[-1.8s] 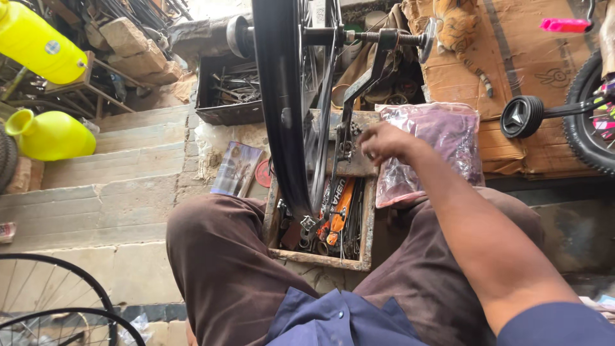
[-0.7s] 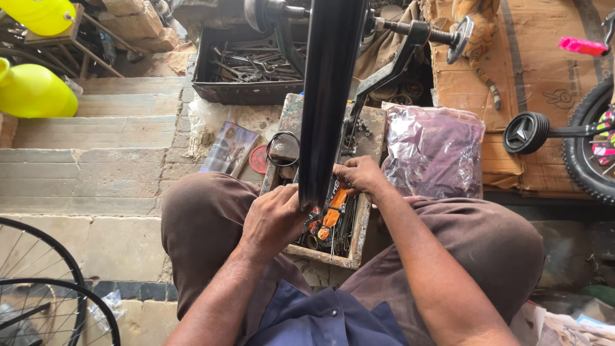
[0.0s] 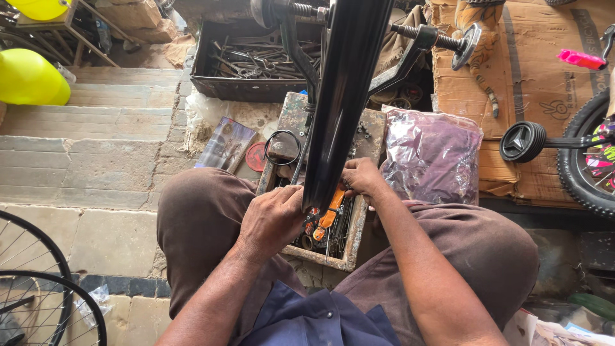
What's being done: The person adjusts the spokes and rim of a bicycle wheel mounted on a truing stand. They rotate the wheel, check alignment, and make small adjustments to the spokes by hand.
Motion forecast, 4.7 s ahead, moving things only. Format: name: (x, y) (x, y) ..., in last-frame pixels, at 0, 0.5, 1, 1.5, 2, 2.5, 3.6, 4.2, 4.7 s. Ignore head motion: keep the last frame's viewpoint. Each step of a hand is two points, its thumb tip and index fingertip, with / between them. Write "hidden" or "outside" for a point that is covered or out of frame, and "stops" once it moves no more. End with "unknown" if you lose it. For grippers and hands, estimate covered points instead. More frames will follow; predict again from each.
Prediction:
black spoked bicycle wheel: (344, 91) (339, 91) (334, 89) (284, 90) (255, 107) (254, 110) (245, 110) stops
small round metal spoke wrench: hidden hidden hidden (350, 168) (322, 173) (318, 177) (314, 170) (312, 180) (309, 181)
left hand: (309, 208)/(312, 189) (312, 206)/(314, 191) (328, 168)/(317, 153) (296, 126)/(304, 122) (319, 144)/(321, 129) (317, 156)/(318, 139) (315, 177)/(313, 169) (312, 164)/(308, 160) (314, 166)/(313, 162)
right hand: (334, 171)/(336, 176) (333, 168)/(336, 176) (330, 167)/(335, 175) (347, 169)/(336, 153) (331, 175)/(322, 162) (318, 177)/(315, 166) (317, 157)/(327, 150) (315, 173)/(306, 169) (313, 182)/(309, 172)

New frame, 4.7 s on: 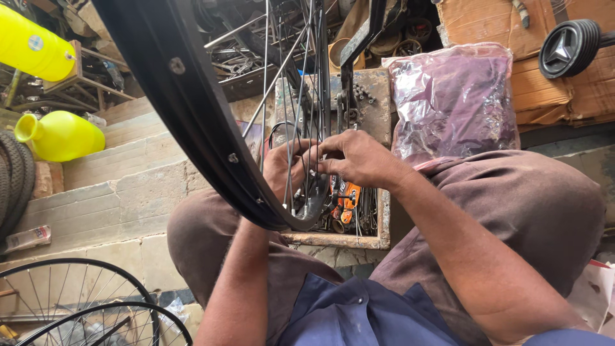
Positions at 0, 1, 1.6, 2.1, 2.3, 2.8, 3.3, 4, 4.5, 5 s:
black spoked bicycle wheel: (235, 111) (248, 111) (270, 101) (276, 82) (271, 84) (265, 66) (258, 50) (289, 59) (296, 61) (289, 64)
small round metal spoke wrench: (315, 169) hidden (343, 134) hidden hidden hidden hidden hidden hidden hidden
left hand: (318, 151)/(318, 145) (315, 138)/(317, 136) (324, 169)/(313, 157) (310, 149)/(314, 137) (314, 151)/(315, 139) (311, 147)/(307, 132) (321, 145)/(317, 135) (301, 132)/(313, 131) (323, 146)/(325, 139) (334, 157)/(328, 148)
right hand: (319, 170)/(313, 159) (320, 162)/(313, 158) (335, 122)/(336, 116) (323, 140)/(324, 132) (320, 142)/(315, 135) (322, 153)/(315, 142) (324, 158)/(324, 149) (327, 151)/(319, 138) (327, 149)/(323, 143) (348, 152)/(332, 135)

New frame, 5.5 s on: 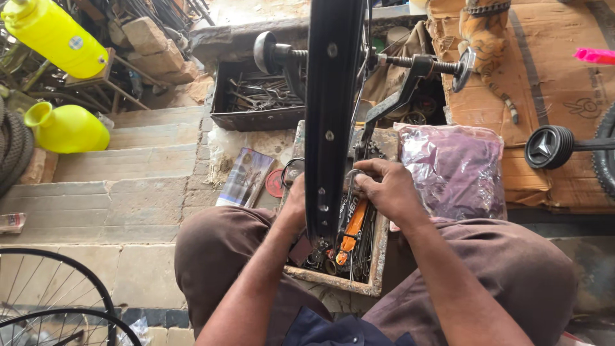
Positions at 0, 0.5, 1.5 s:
black spoked bicycle wheel: (332, 115) (329, 119) (335, 141)
small round metal spoke wrench: (357, 181) (357, 185) (358, 193)
left hand: (332, 184)/(336, 180) (332, 189)/(339, 188) (325, 217)/(313, 206)
right hand: (354, 180)/(353, 168) (338, 196)/(338, 187) (360, 190)/(356, 182)

